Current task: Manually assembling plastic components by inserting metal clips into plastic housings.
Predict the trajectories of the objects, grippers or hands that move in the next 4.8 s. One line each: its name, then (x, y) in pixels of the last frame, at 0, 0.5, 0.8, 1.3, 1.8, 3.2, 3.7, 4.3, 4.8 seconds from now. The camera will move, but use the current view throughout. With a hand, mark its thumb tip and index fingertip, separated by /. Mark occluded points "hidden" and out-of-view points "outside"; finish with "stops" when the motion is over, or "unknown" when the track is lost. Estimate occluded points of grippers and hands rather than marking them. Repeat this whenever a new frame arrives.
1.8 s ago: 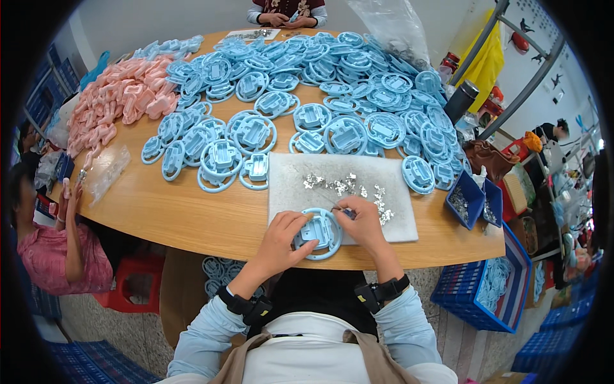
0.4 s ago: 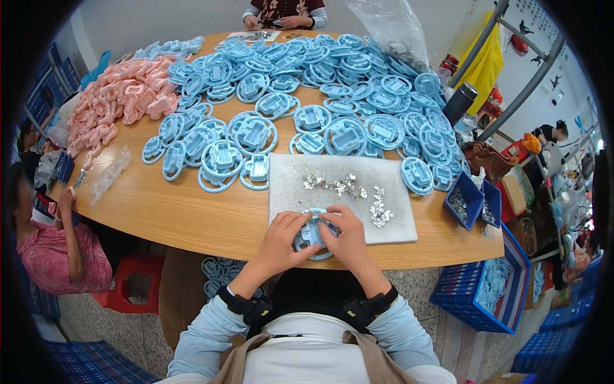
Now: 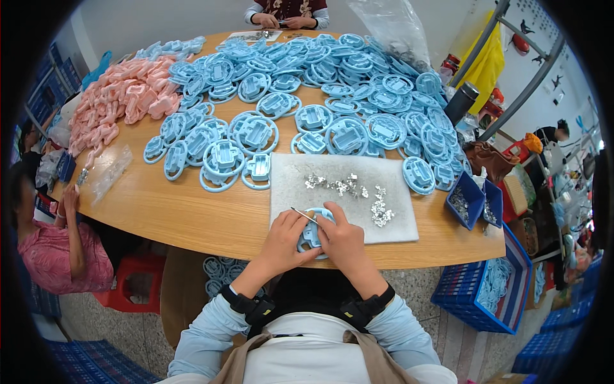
light blue ring-shaped plastic housing: (313, 234) (316, 233) (317, 235) (313, 238) (313, 238) (307, 241) (309, 237) (310, 236) (289, 268)
small blue-handled screwdriver: (313, 220) (326, 211) (328, 215) (329, 216) (337, 214) (320, 218) (322, 218) hidden hidden
left hand: (318, 249)/(310, 217) (323, 247)/(313, 214) (325, 252)/(315, 216) (325, 247)/(314, 215) (305, 221)/(314, 229) (301, 221)/(309, 232) (300, 219)/(306, 227) (300, 220)/(306, 226) (275, 258)/(285, 255)
right hand: (322, 229)/(318, 219) (326, 218)/(332, 218) (324, 225)/(338, 227) (322, 232)/(336, 236) (322, 231)/(343, 239) (311, 233)/(331, 241) (329, 231)/(328, 222) (324, 254)/(320, 232) (307, 283)/(296, 263)

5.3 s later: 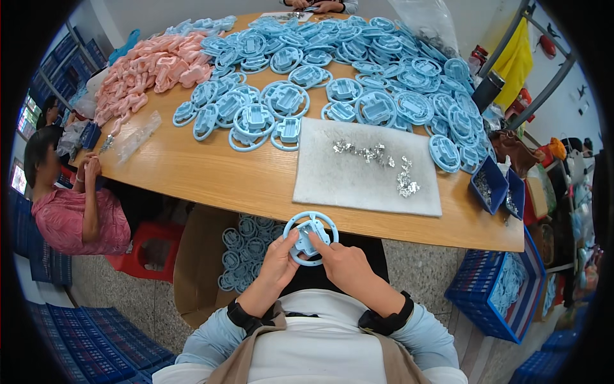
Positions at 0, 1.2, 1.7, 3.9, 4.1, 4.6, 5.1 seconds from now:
light blue ring-shaped plastic housing: (310, 238) (320, 242) (332, 251) hidden hidden hidden hidden
light blue ring-shaped plastic housing: (287, 132) (287, 132) (287, 132) (275, 160) (258, 176) (303, 219) (320, 195)
small blue-handled screwdriver: hidden (351, 216) hidden (376, 218) (367, 216) (340, 201) (353, 184)
left hand: (293, 230)/(304, 228) (302, 230)/(314, 230) (315, 244)/(320, 240) (271, 192)/(269, 177) (259, 210)/(254, 190) (274, 233)/(279, 227) (288, 192)/(311, 187)
right hand: (325, 257)/(312, 234) (337, 233)/(344, 208) (348, 247)/(336, 231) (371, 223)/(367, 218) (363, 223)/(360, 217) (338, 210)/(329, 209) (344, 199)/(342, 186)

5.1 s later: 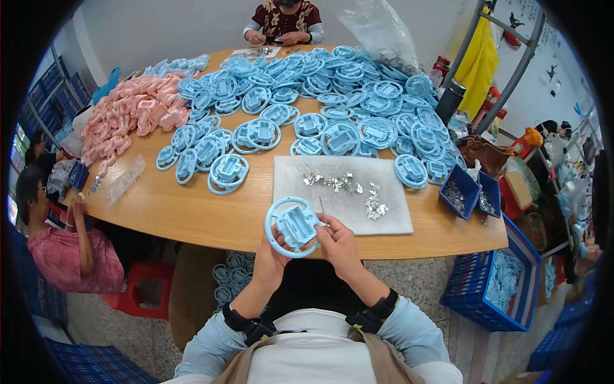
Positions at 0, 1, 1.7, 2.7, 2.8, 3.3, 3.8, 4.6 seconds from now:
light blue ring-shaped plastic housing: (294, 227) (310, 220) (313, 221) (312, 223) (312, 223) (311, 224) (313, 222) (308, 216)
small blue-handled screwdriver: (323, 213) (355, 210) (318, 185) (316, 208) (315, 208) (313, 212) (320, 203) hidden
left hand: (264, 227)/(285, 220) (315, 223)/(309, 195) (317, 238)/(309, 200) (315, 239)/(307, 207) (315, 239)/(306, 209) (315, 239)/(309, 210) (316, 236)/(310, 204) (316, 231)/(306, 202)
right hand: (315, 228)/(313, 216) (352, 213)/(352, 213) (321, 192)/(321, 190) (321, 214)/(313, 207) (320, 215)/(312, 208) (319, 219)/(316, 213) (322, 212)/(318, 200) (324, 225)/(327, 208)

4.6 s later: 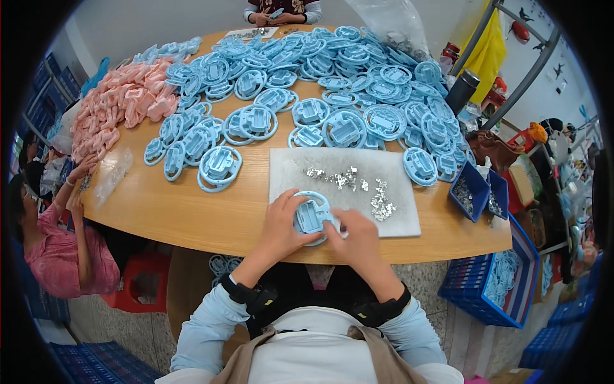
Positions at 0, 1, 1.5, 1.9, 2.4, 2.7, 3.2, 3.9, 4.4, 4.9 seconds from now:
light blue ring-shaped plastic housing: (310, 217) (319, 251) (314, 266) (312, 211) (315, 207) (308, 206) (308, 209) stops
small blue-handled screwdriver: hidden (332, 217) (334, 239) (352, 211) (352, 208) (351, 207) (351, 206) (334, 201) (310, 196) (311, 196)
left hand: (318, 233)/(307, 201) (313, 242)/(319, 233) (306, 261)/(310, 256) (313, 258)/(321, 254) (312, 225)/(318, 192) (307, 223)/(306, 188) (328, 223)/(328, 212) (314, 224)/(307, 201) (312, 229)/(300, 194) (313, 229)/(302, 194)
right hand: (327, 228)/(331, 209) (328, 241)/(325, 222) (330, 248)/(325, 232) (354, 216)/(353, 211) (348, 214)/(348, 207) (347, 214)/(349, 210) (335, 212)/(335, 211) (321, 211)/(322, 206) (314, 202)/(313, 197) (314, 203)/(312, 198)

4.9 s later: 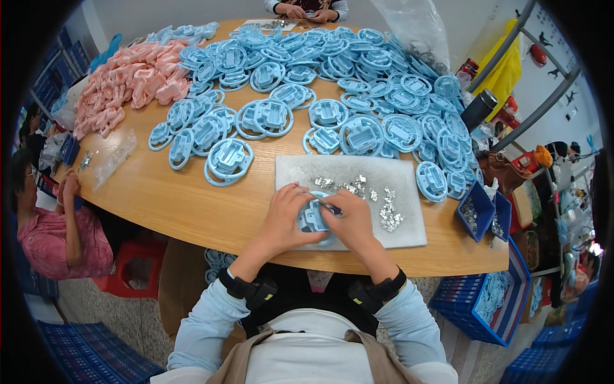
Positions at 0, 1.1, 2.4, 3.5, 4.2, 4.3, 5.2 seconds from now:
light blue ring-shaped plastic housing: (316, 217) (335, 266) (328, 238) (316, 229) (310, 229) (310, 230) (313, 223)
small blue-handled screwdriver: (321, 201) (349, 231) (377, 185) (342, 213) (309, 224) (304, 226) hidden
left hand: (321, 234)/(312, 197) (335, 283)/(333, 243) (330, 251)/(322, 209) (317, 247)/(310, 210) (318, 247)/(310, 209) (319, 247)/(310, 210) (317, 237)/(305, 209)
right hand: (324, 208)/(322, 202) (342, 249)/(343, 230) (381, 194)/(385, 195) (346, 217)/(343, 211) (316, 226)/(312, 215) (316, 232)/(312, 216) (328, 243)/(318, 220)

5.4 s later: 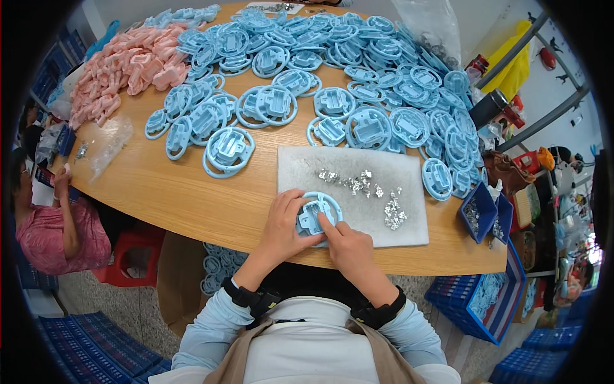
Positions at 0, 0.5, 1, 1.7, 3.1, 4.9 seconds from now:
light blue ring-shaped plastic housing: (317, 218) (317, 216) (317, 217) (319, 238) hidden hidden
small blue-handled screwdriver: hidden hidden hidden (360, 216) (320, 245) (323, 264)
light blue ring-shaped plastic housing: (205, 120) (205, 120) (205, 120) (205, 120) (205, 120) (216, 151)
left hand: (321, 233)/(308, 204) (316, 228)/(307, 201) (316, 228)/(307, 201) (310, 233)/(311, 224) (206, 223)/(199, 208) (216, 143)/(198, 141)
right hand: (331, 240)/(322, 215) (324, 242)/(319, 218) (323, 240)/(319, 216) (342, 225)/(337, 215) (309, 254)/(304, 246) (313, 263)/(311, 260)

